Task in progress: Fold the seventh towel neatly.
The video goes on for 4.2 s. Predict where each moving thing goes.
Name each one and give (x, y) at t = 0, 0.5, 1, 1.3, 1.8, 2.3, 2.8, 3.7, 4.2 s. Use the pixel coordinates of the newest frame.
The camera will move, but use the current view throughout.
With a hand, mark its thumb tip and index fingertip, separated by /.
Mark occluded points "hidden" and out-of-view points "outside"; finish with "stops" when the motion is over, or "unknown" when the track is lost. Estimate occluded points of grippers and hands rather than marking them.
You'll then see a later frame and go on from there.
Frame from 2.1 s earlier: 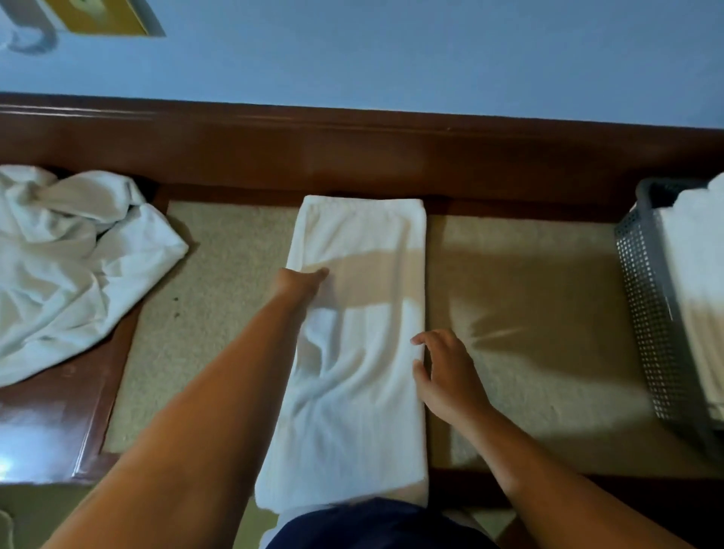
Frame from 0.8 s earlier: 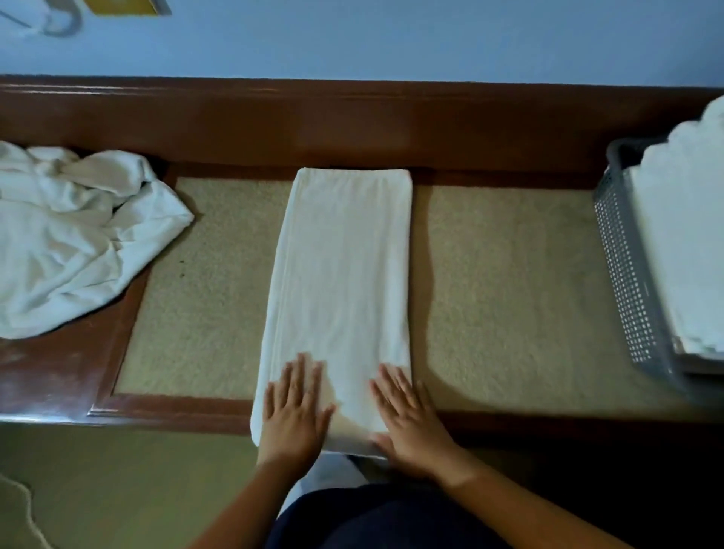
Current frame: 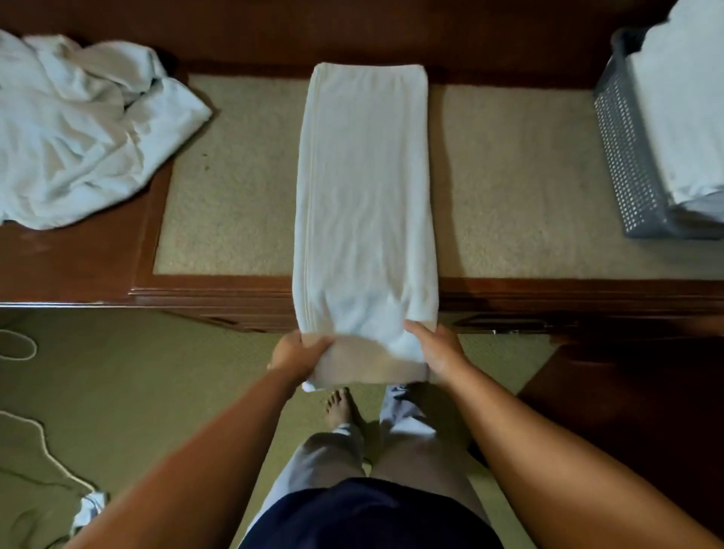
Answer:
white towel with gold hotel lettering: (365, 226) (365, 245) (373, 257) (387, 264) (400, 287) (397, 239) (378, 163) (378, 145) (374, 158)
left hand: (333, 336)/(314, 340) (318, 376)/(308, 374) (293, 363)/(294, 335) (305, 364)/(324, 357) (321, 400)/(338, 400) (339, 356)/(330, 327) (306, 143)/(307, 136) (321, 71)/(314, 81) (312, 83)/(307, 89)
right hand: (404, 324)/(406, 326) (424, 371)/(425, 377) (448, 372)/(442, 362) (470, 373)/(458, 368) (485, 409)/(474, 406) (496, 350)/(483, 312) (474, 145)/(479, 143) (437, 74)/(435, 82) (422, 83)/(425, 92)

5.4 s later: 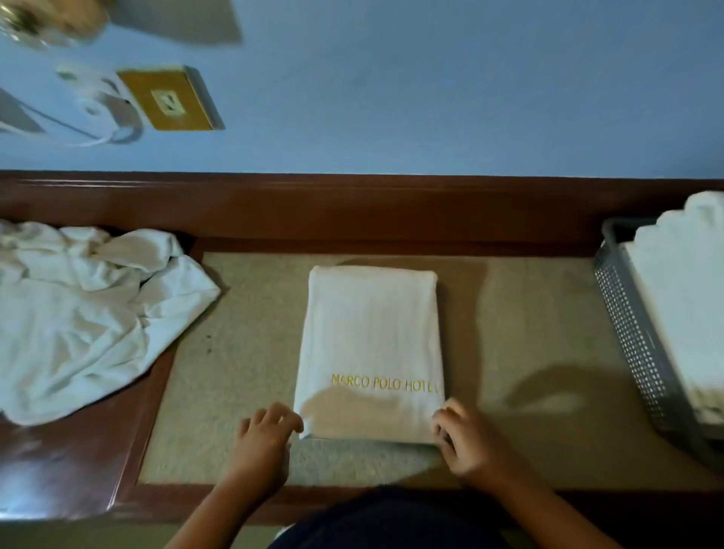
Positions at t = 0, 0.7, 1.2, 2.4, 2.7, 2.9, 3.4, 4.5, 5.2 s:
white towel with gold hotel lettering: (371, 353) (373, 358) (373, 388) (373, 375) (374, 371) (374, 369) (374, 376) (370, 363) outside
left hand: (293, 449)/(307, 429) (314, 400)/(317, 412) (296, 432)/(293, 414) (365, 333)/(348, 301) (363, 296)/(333, 279) (373, 308)/(364, 280) (366, 383)/(350, 340) (323, 387)/(325, 387) outside
right hand: (442, 442)/(439, 436) (426, 404)/(424, 417) (434, 439)/(441, 415) (383, 332)/(398, 299) (392, 300)/(410, 276) (390, 300)/(399, 272) (403, 362)/(419, 330) (418, 391)/(423, 393) outside

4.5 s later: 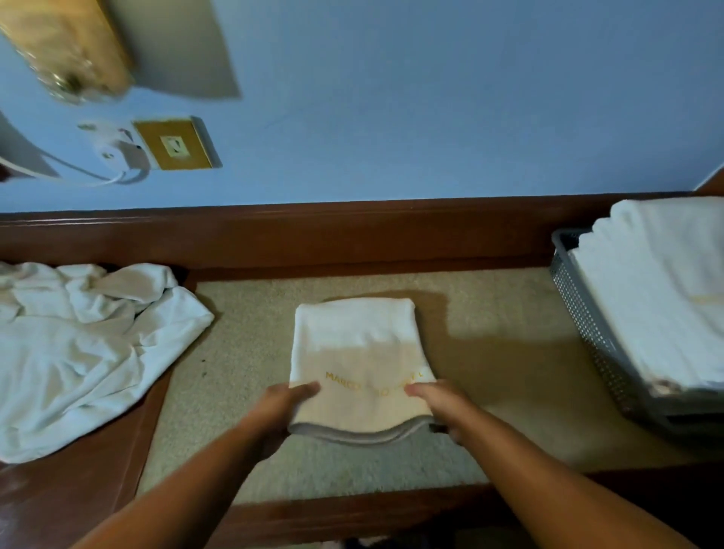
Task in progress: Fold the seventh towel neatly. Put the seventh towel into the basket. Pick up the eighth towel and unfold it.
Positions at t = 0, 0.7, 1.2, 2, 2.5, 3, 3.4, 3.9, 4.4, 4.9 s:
white towel with gold hotel lettering: (360, 368) outside outside outside outside hidden hidden hidden hidden hidden
left hand: (318, 392)/(319, 394) outside outside outside outside outside outside outside outside outside
right hand: (404, 390)/(410, 393) outside outside outside outside outside outside outside outside outside

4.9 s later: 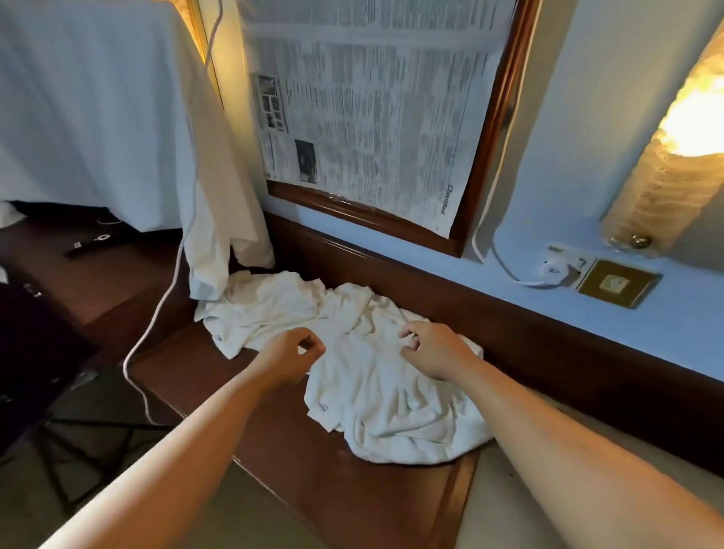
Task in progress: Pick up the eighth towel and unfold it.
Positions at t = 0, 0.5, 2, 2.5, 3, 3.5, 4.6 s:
white towel with gold hotel lettering: (277, 311) (277, 311) (303, 351) (336, 385) (348, 394) (305, 402) (325, 398)
left hand: (322, 345)/(320, 350) (311, 362)/(309, 365) (303, 363)/(311, 360) (338, 346)/(342, 345) (330, 361)/(337, 348) (388, 395)/(392, 403) (313, 359)/(305, 370)
right hand: (402, 347)/(400, 338) (362, 372)/(364, 367) (369, 352)/(380, 363) (425, 450)/(430, 386) (486, 444)/(487, 429) (410, 388)/(413, 361) (456, 289)/(444, 277)

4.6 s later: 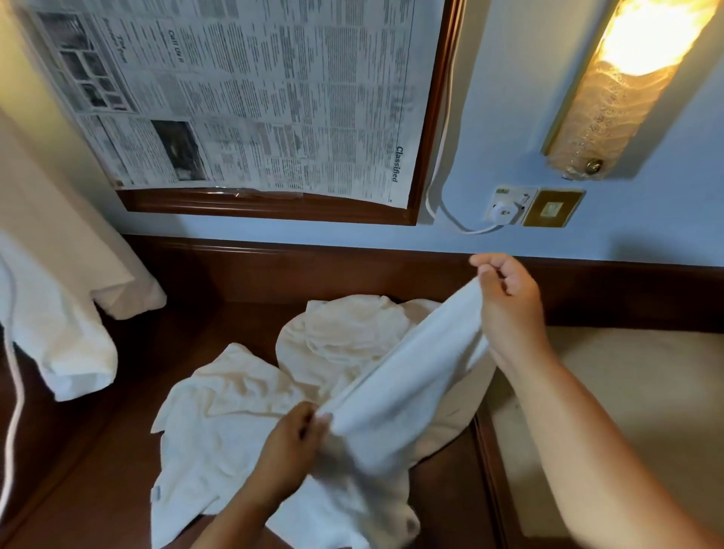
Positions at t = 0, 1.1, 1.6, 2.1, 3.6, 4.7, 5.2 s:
white towel with gold hotel lettering: (334, 436) (340, 398) (346, 426) (458, 443) outside outside hidden
left hand: (328, 412)/(324, 429) (213, 369)/(224, 356) (352, 370)/(350, 368) (379, 414)/(410, 405) outside outside unknown
right hand: (488, 269)/(472, 260) (536, 291)/(533, 325) (384, 360)/(399, 376) (548, 372)/(569, 385) outside outside outside

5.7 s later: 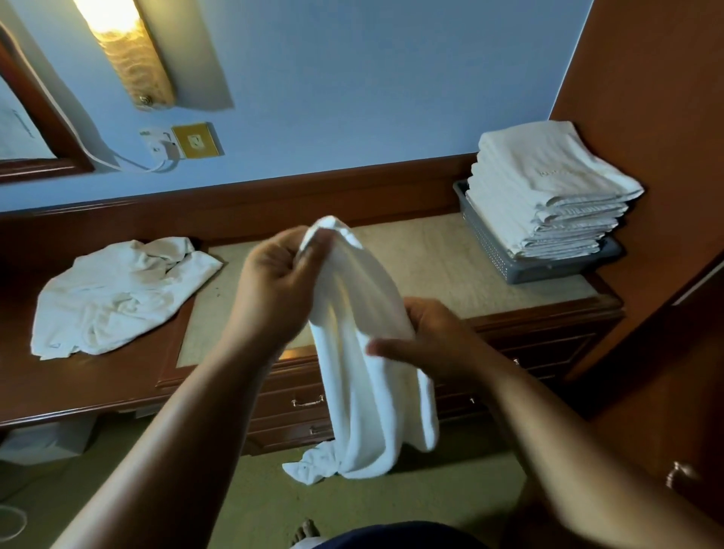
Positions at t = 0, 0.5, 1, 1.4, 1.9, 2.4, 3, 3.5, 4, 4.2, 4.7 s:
white towel with gold hotel lettering: (368, 368) (366, 397) (380, 381) (376, 378) (417, 407) (437, 405) (384, 374) (346, 365) (370, 386) (375, 393) (386, 378)
left hand: (321, 228)/(335, 256) (294, 257)/(277, 228) (333, 269)/(336, 289) (355, 286)/(347, 263) (379, 279)/(400, 255) (402, 259)/(415, 232) (302, 186)/(314, 191) (176, 188)/(189, 196) (372, 239)/(378, 247) (380, 239)/(384, 248) (336, 221)/(346, 228)
right hand: (362, 350)/(368, 330) (420, 309)/(431, 318) (453, 342)/(469, 343) (456, 249)/(452, 264) (410, 282)/(409, 297) (433, 270)/(430, 284) (411, 351)/(416, 351) (456, 347)/(438, 339) (371, 300)/(386, 301) (384, 298)/(390, 311) (424, 335)/(413, 332)

